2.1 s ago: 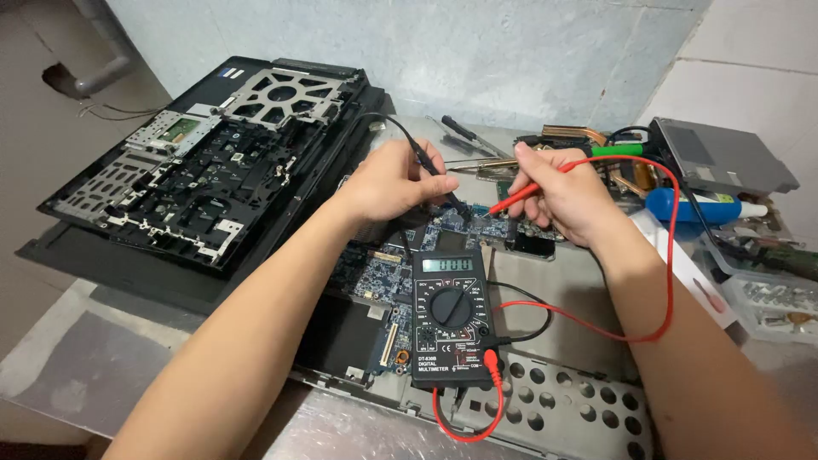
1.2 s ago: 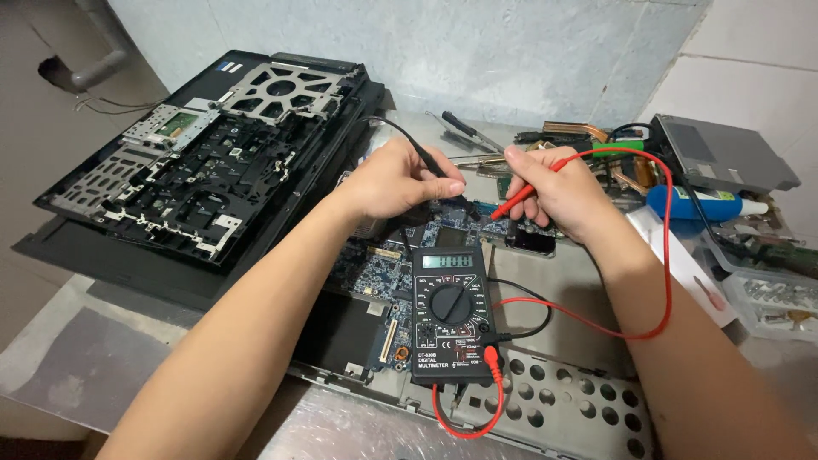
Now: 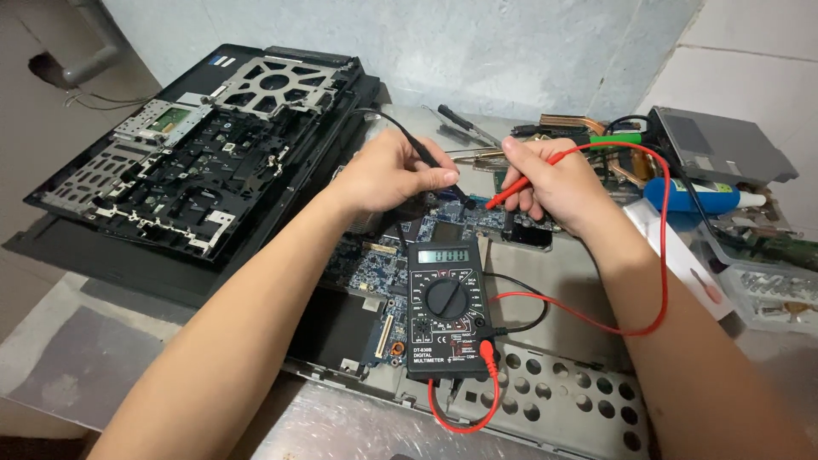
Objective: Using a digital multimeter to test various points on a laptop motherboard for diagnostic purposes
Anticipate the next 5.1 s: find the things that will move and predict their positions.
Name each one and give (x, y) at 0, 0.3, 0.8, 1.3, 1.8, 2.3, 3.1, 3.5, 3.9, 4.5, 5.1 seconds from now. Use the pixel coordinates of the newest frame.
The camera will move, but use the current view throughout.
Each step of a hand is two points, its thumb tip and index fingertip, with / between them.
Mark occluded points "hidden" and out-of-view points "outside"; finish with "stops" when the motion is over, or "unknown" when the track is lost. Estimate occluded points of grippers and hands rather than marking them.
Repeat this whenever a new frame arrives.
black digital multimeter: (447, 308) (447, 308) (443, 289) (430, 275) (441, 271) stops
red test probe with lead: (520, 184) (520, 183) (503, 191) (490, 189) (514, 148) (514, 175) (513, 185) (514, 184) (514, 183) (517, 183) (529, 181)
black test probe with lead: (437, 169) (416, 125) (455, 234) (447, 224) (438, 181) (413, 151) (428, 164) (429, 164) (429, 165) (432, 164) (432, 171)
left hand: (454, 180)/(455, 171) (441, 112)/(439, 155) (445, 294)/(427, 269) (425, 268)/(432, 255) (466, 186)/(445, 216) (430, 143)/(422, 143) (452, 170)/(438, 162) (449, 167)/(447, 168) (447, 168)/(445, 169) (451, 171)/(449, 172) (455, 173)/(453, 180)
right hand: (503, 142)/(502, 185) (512, 134)/(503, 184) (475, 231)/(481, 218) (475, 248)/(481, 205) (550, 105)/(505, 146) (538, 114)/(492, 172) (498, 142)/(488, 186) (497, 144)/(489, 187) (496, 144)/(488, 187) (500, 140)/(491, 186) (508, 136)/(502, 183)

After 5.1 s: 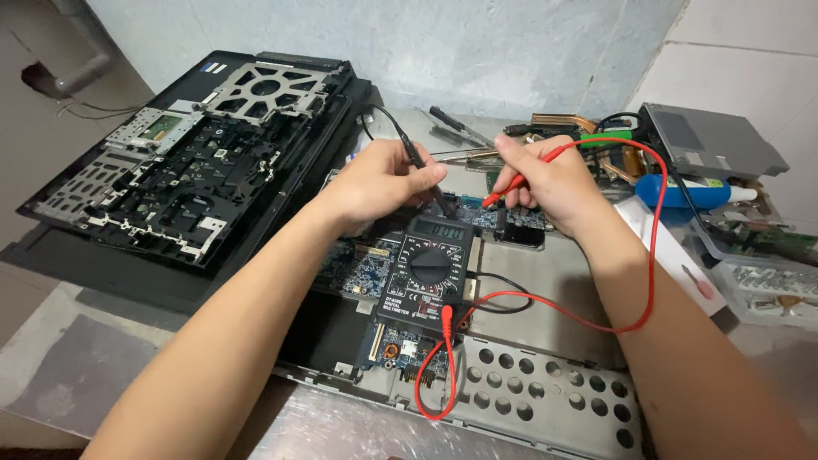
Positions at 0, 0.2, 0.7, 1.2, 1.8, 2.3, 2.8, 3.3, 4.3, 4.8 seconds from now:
black digital multimeter: (428, 272) (428, 272) (428, 272) (428, 272) (428, 272) (428, 272) (415, 308) (408, 302) (412, 310) (411, 311)
red test probe with lead: (519, 180) (518, 182) (510, 187) (505, 187) (506, 185) (511, 160) (465, 213) stops
black test probe with lead: (423, 172) (423, 178) (421, 165) (425, 167) (427, 168) (392, 126) (432, 247) (431, 254) (422, 256) (405, 217)
left hand: (446, 174)/(444, 181) (443, 182)/(442, 189) (443, 168)/(440, 174) (449, 179)/(450, 180) (449, 181)/(451, 179) (416, 102)/(421, 133) (400, 302)/(418, 285) (396, 294)/(420, 287) (414, 298)/(435, 299) (434, 266)/(422, 258)
right hand: (497, 136)/(492, 183) (491, 143)/(492, 186) (475, 176)/(478, 198) (471, 179)/(474, 198) (470, 178)/(476, 198) (513, 117)/(481, 162) (474, 290)/(432, 241) (463, 297)/(429, 240) (456, 301)/(428, 251) (454, 281)/(424, 232)

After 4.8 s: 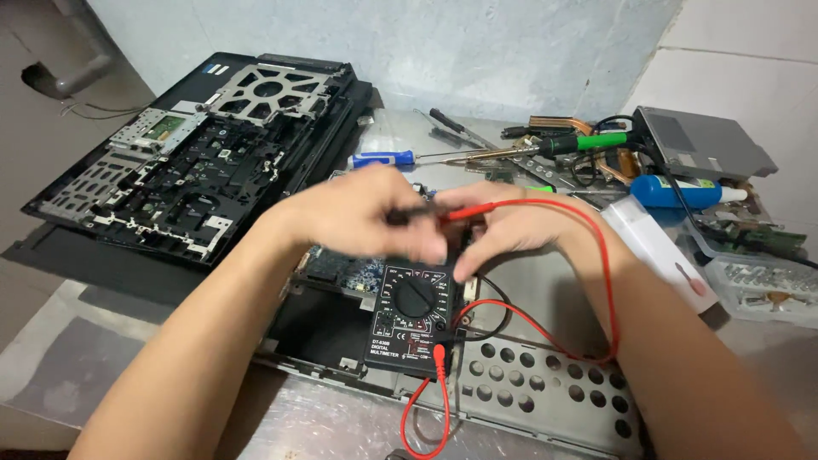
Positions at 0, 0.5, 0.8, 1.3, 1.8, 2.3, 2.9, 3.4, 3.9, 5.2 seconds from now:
red test probe with lead: (465, 213) (489, 169) (480, 179) (480, 178) (481, 177) (480, 176) (476, 180) (470, 185) (470, 186) (471, 177)
black test probe with lead: (409, 215) (400, 159) (397, 158) (406, 166) (410, 163) (406, 163) (404, 164) (403, 166) (405, 167) (398, 156)
left hand: (438, 261)/(426, 254) (396, 117)/(408, 143) (418, 158)/(406, 150) (430, 172)/(425, 167) (431, 170)/(432, 170) (429, 166)/(428, 167) (422, 162)/(424, 167) (420, 161)/(422, 169) (424, 165)/(424, 170) (419, 164)/(418, 159)
right hand: (456, 277)/(427, 229) (477, 150)/(460, 180) (459, 175)/(455, 197) (459, 173)/(457, 198) (458, 172)/(459, 196) (458, 173)/(456, 195) (454, 180)/(453, 203) (451, 189)/(447, 202) (452, 191)/(450, 205) (457, 182)/(448, 191)

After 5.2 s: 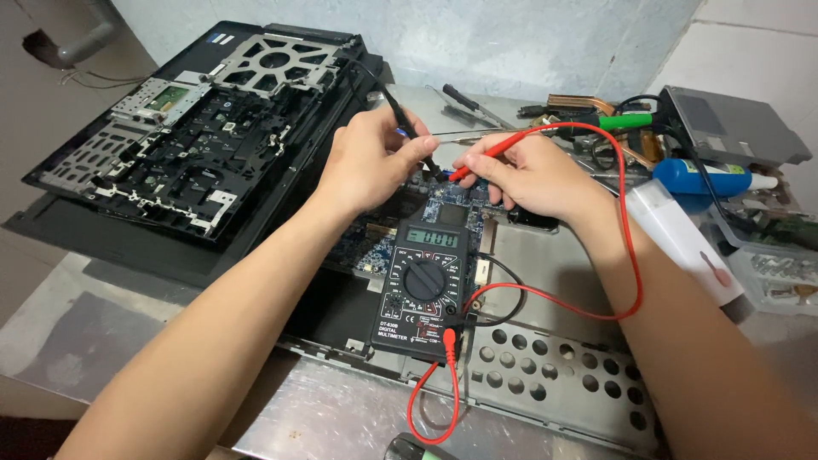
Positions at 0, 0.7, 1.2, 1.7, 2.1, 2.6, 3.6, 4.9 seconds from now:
black test probe with lead: (409, 133) (410, 132) (441, 164) (443, 165) (437, 155) (442, 165) stops
left hand: (431, 142)/(430, 136) (433, 140)/(431, 137) (457, 172)/(457, 171) (465, 178)/(462, 171) (456, 169)/(455, 163) (462, 181)/(463, 173) (458, 176)/(457, 171) (456, 184)/(457, 173)
right hand: (469, 162)/(460, 172) (479, 149)/(472, 170) (474, 162)/(476, 189) stops

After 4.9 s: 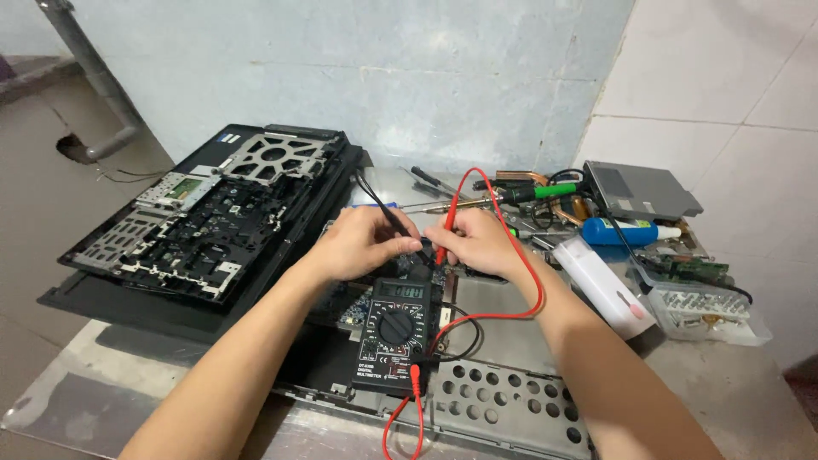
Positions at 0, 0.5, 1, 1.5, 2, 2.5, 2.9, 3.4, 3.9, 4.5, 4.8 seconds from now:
black digital multimeter: (395, 333) (395, 333) (387, 335) (376, 333) (376, 331) (394, 345) stops
red test probe with lead: (447, 231) (443, 226) (410, 274) (379, 262) (385, 264) (435, 218) (404, 229) (387, 255) (393, 248) stops
black test probe with lead: (403, 233) (388, 226) (327, 241) (353, 305) (363, 300) (322, 218) (336, 210) (320, 227) (323, 232) stops
left hand: (418, 247)/(419, 238) (398, 232)/(397, 229) (343, 261)/(361, 245) (372, 321)/(369, 310) (383, 320)/(388, 313) (339, 164)/(368, 195) (349, 180)/(335, 180) (339, 224)/(319, 198) (336, 226)/(329, 215) (341, 238)/(333, 228) (342, 237)/(333, 227)
right hand: (429, 236)/(434, 251) (422, 232)/(429, 249) (413, 319)/(393, 278) (371, 294)/(360, 273) (376, 282)/(355, 275) (404, 233)/(389, 253) (395, 193)/(376, 234) (370, 223)/(368, 262) (375, 215)/(377, 259) (373, 217)/(375, 259) (372, 221)/(372, 259)

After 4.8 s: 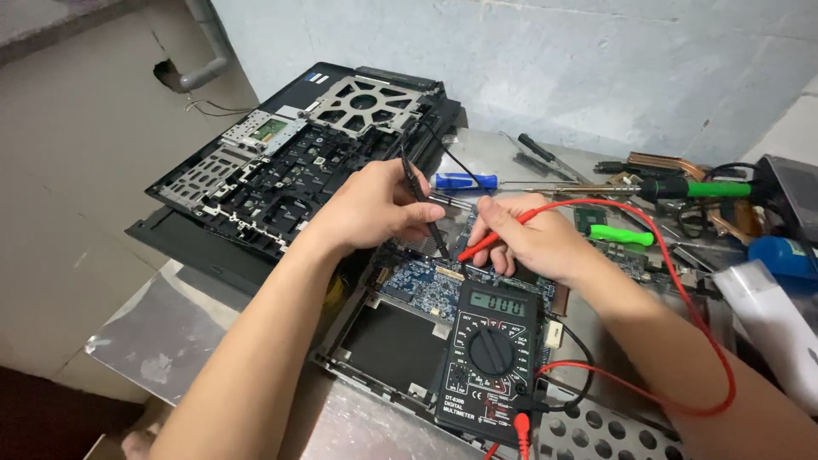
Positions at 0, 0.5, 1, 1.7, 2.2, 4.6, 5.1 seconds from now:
red test probe with lead: (496, 235) (497, 235) (490, 258) (484, 254) (484, 253) (706, 216) (709, 218)
black test probe with lead: (424, 208) (426, 211) (425, 219) (423, 222) (426, 220) (649, 208) (653, 205)
right hand: (480, 199)/(468, 243) (477, 200)/(470, 244) (467, 237)/(469, 267) (460, 239)/(457, 269) (463, 234)/(460, 263) (663, 258)/(693, 258) (664, 262)/(694, 262)

